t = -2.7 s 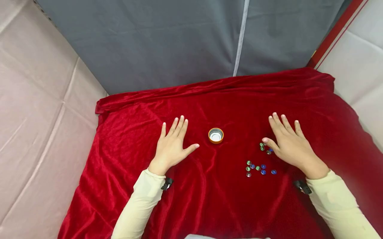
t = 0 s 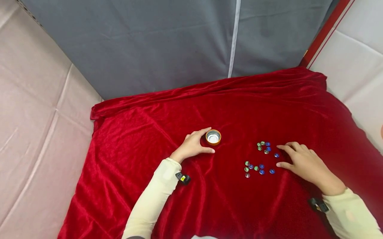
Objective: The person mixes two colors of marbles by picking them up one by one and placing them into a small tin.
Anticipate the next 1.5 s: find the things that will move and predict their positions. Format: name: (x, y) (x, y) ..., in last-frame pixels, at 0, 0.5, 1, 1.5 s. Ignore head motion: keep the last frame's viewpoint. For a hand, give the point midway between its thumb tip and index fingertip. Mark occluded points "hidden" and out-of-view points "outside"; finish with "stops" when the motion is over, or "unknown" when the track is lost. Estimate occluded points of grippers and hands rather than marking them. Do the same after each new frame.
blue glass marble: (277, 155) (277, 155) (276, 155) (272, 145)
right hand: (280, 157) (278, 160) (277, 159) (273, 149)

